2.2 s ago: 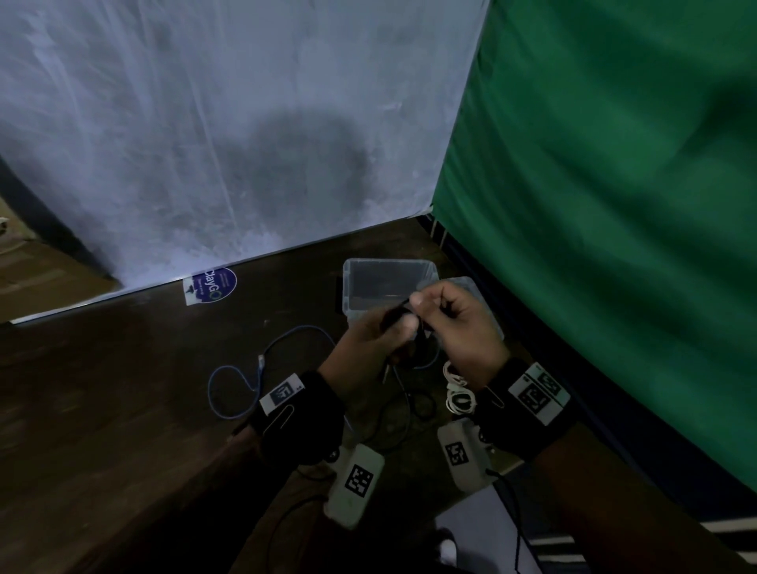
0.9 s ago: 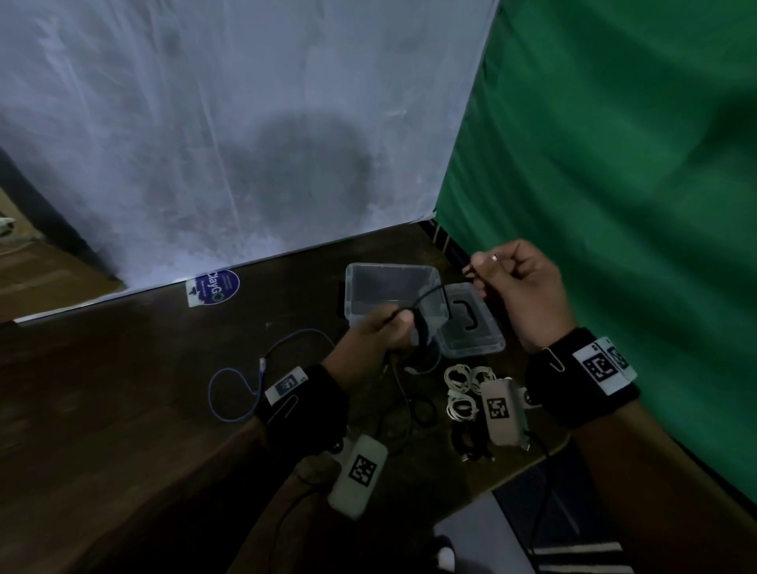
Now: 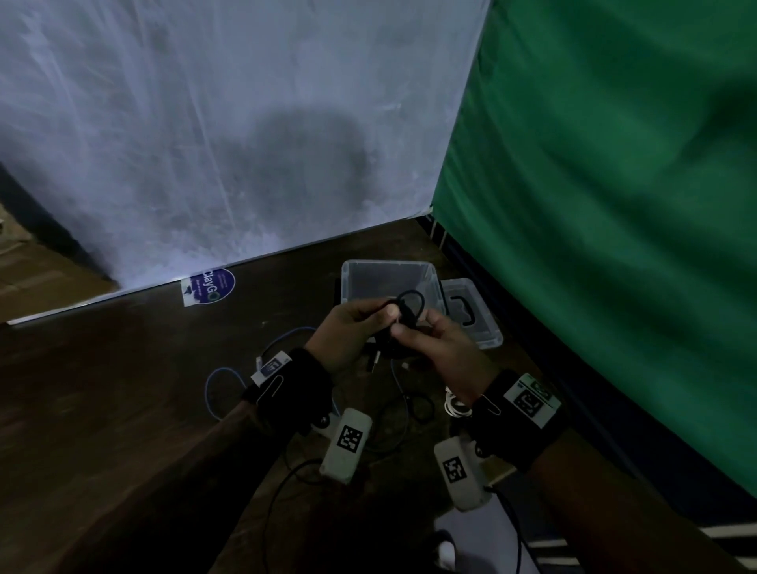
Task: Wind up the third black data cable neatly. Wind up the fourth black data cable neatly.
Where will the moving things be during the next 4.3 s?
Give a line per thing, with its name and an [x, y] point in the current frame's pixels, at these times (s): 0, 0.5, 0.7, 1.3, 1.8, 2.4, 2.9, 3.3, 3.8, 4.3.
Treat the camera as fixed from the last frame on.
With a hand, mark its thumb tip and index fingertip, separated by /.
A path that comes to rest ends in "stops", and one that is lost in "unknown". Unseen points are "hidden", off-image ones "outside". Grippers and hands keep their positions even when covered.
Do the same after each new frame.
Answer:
black data cable: [400, 322] [402, 336] [396, 347] [430, 434] [422, 445] stops
black data cable: [405, 413] [405, 413] [405, 413] [405, 413] [401, 405] [418, 289] [396, 287] [394, 266] [395, 272] [346, 283]
left hand: [393, 310]/[405, 313] [390, 319]/[402, 306] [386, 330]/[401, 322] [379, 437]/[378, 432] [390, 410]/[387, 393] [335, 337]/[339, 340] [360, 303]/[369, 306] [373, 280]/[382, 296] [356, 299]/[372, 318] [328, 233]/[338, 229]
right hand: [398, 327]/[393, 320] [395, 346]/[393, 341] [401, 358]/[409, 337] [443, 447]/[444, 442] [413, 406]/[416, 378] [490, 252]/[481, 264] [428, 289]/[433, 262] [409, 253]/[405, 259] [456, 220]/[451, 227] [371, 331]/[368, 345]

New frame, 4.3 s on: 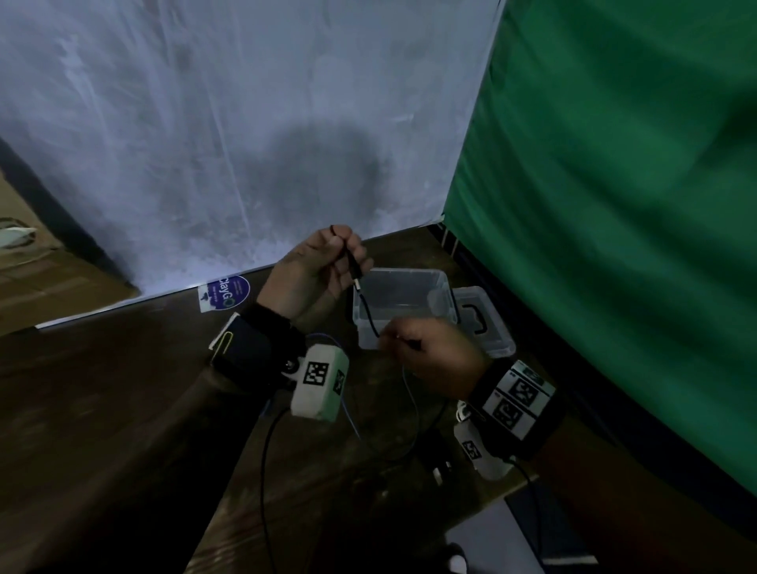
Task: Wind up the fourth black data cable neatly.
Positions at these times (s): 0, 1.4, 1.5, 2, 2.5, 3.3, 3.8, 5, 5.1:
black data cable: [361, 290] [396, 322] [405, 331] [378, 300] [393, 318] [406, 314] [398, 311] [403, 300] [396, 298]
left hand: [342, 242]/[352, 237] [393, 311]/[405, 317] [403, 315]/[421, 327] [356, 259]/[367, 260] [397, 303]/[407, 314] [393, 286]/[407, 305] [383, 277]/[385, 301] [393, 276]/[411, 292] [388, 268]/[404, 282]
right hand: [383, 338]/[380, 352] [413, 312]/[408, 326] [426, 297]/[424, 312] [410, 334]/[393, 332] [393, 338]/[391, 346] [419, 307]/[436, 330] [427, 322]/[414, 328] [411, 297]/[411, 302] [413, 296]/[409, 297]

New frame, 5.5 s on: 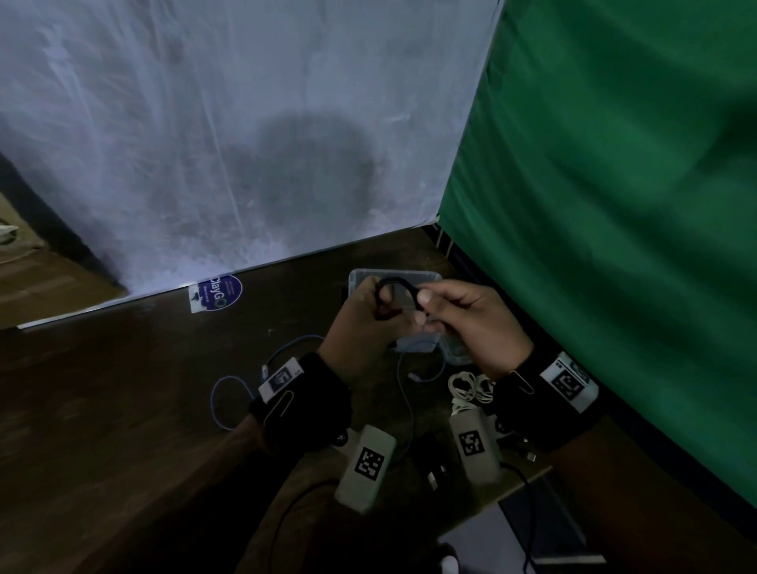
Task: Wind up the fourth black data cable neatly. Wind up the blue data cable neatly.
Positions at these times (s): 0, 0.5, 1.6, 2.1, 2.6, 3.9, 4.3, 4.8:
black data cable: [397, 299] [398, 309] [409, 329] [402, 332] [401, 310] [420, 377] [434, 424] [431, 413]
blue data cable: [290, 343] [290, 343] [290, 343] [290, 343] [290, 343] [290, 343] [290, 343] [355, 308]
left hand: [419, 325]/[412, 299] [415, 312]/[412, 298] [406, 306]/[407, 317] [406, 311]/[420, 317] [396, 288]/[417, 291] [407, 359]/[411, 358] [403, 376]/[404, 367] [420, 383]/[423, 381]
right hand: [422, 294]/[411, 289] [429, 293]/[417, 283] [462, 265]/[456, 270] [465, 258]/[460, 262] [418, 308]/[409, 302] [433, 387]/[439, 376] [434, 414]/[442, 415] [438, 406]/[443, 404]

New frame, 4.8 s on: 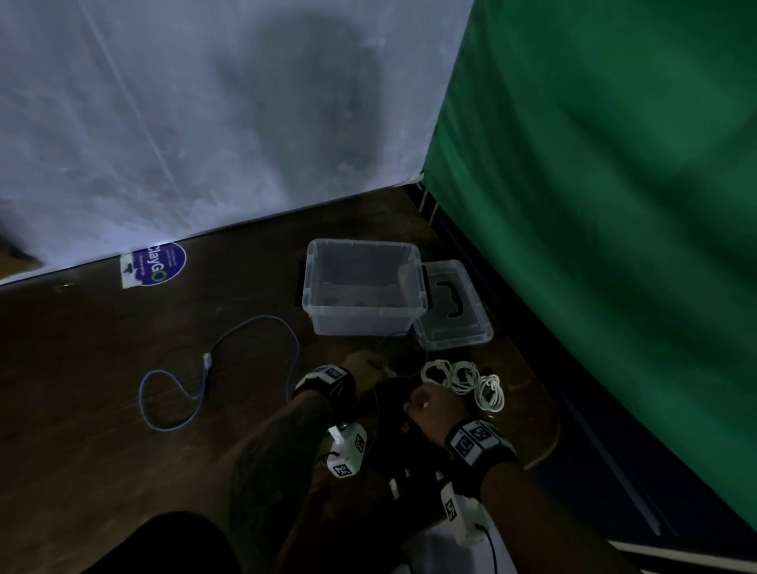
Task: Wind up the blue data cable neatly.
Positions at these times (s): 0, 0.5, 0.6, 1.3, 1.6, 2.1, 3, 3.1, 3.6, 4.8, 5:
blue data cable: [266, 320] [244, 397] [233, 443] outside hidden outside hidden hidden [135, 531] outside hidden
left hand: [386, 378]/[391, 373] [346, 349]/[358, 349] [329, 352]/[345, 351] [325, 386]/[341, 360] [308, 369]/[333, 404] [311, 340]/[343, 353] [345, 399]/[383, 416] [334, 386]/[375, 400] [250, 302]/[281, 287] [270, 317]/[301, 323] [307, 364]/[340, 381]
right hand: [405, 405]/[411, 401] [401, 348]/[409, 306] [386, 356]/[386, 314] [361, 357]/[341, 342] [373, 336]/[358, 323] [374, 340]/[352, 329] [391, 360]/[379, 375] [399, 339]/[376, 344] [294, 445]/[281, 442] [296, 432]/[284, 438] [346, 350]/[337, 371]

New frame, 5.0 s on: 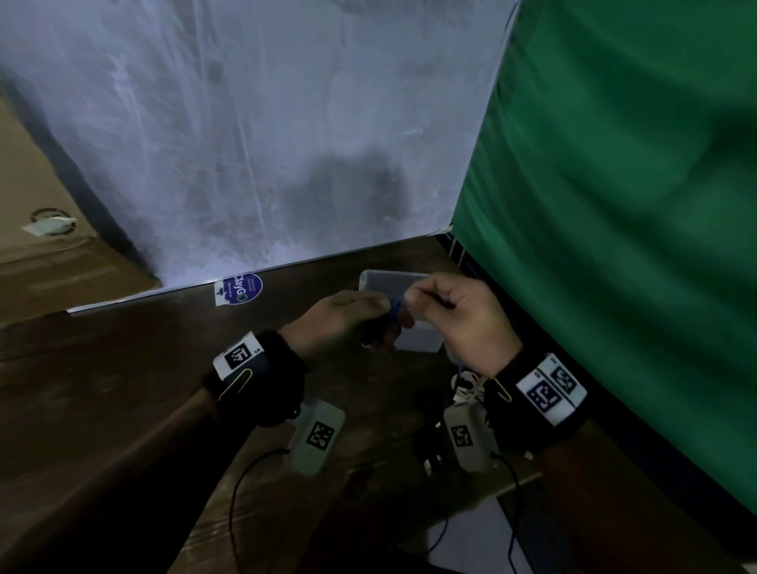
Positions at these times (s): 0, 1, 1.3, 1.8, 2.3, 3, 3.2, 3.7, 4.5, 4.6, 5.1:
blue data cable: [394, 311] [370, 321] [364, 317] [343, 308] [370, 305] [365, 318] [387, 321] [339, 302] [392, 331] [393, 333] [378, 318]
left hand: [385, 303]/[401, 322] [366, 313]/[385, 328] [363, 301]/[384, 305] [339, 290]/[360, 297] [369, 291]/[386, 309] [359, 294]/[369, 311] [385, 310]/[399, 331] [317, 260]/[328, 264] [389, 348]/[398, 346] [387, 344]/[389, 352] [374, 301]/[351, 322]
right hand: [409, 293]/[402, 306] [387, 298]/[380, 311] [386, 300]/[378, 307] [355, 351]/[348, 352] [400, 286]/[391, 289] [376, 321]/[376, 335] [400, 298]/[396, 304] [374, 342]/[363, 341] [425, 294]/[409, 302] [440, 279]/[412, 296] [382, 336]/[375, 321]

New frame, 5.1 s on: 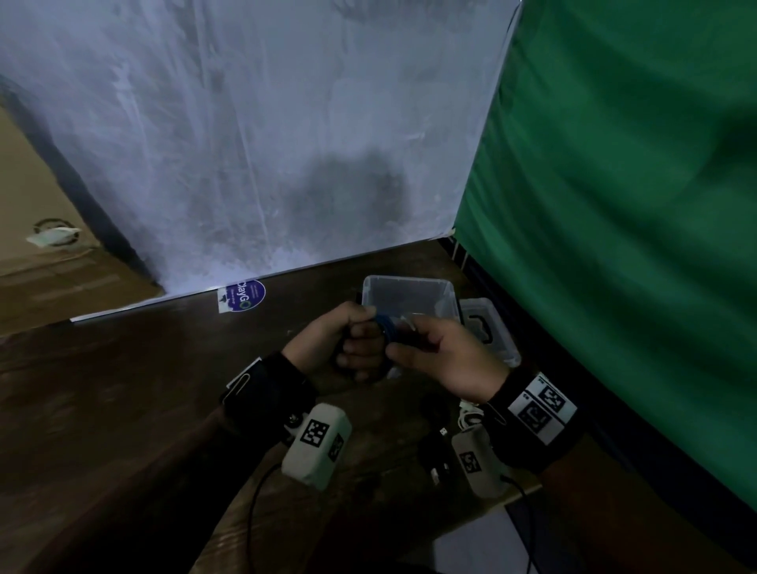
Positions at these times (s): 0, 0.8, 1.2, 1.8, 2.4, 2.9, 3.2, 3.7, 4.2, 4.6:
blue data cable: [386, 329] [388, 313] [405, 328] [413, 335] [404, 351] [423, 349] [442, 343] [416, 321] [418, 336] [416, 329]
left hand: [381, 312]/[358, 334] [373, 284]/[385, 304] [392, 296]/[400, 310] [409, 310]/[412, 308] [415, 323]/[415, 332] [413, 310]/[431, 326] [437, 334]/[450, 326] [408, 301]/[414, 312] [415, 315]/[432, 301] [416, 310]/[425, 309]
right hand: [389, 348]/[382, 332] [423, 310]/[407, 306] [429, 307]/[417, 299] [421, 299]/[419, 297] [425, 311]/[420, 298] [436, 292]/[433, 295] [448, 274]/[447, 276] [452, 295]/[447, 287] [424, 317]/[413, 326] [419, 324]/[409, 324]

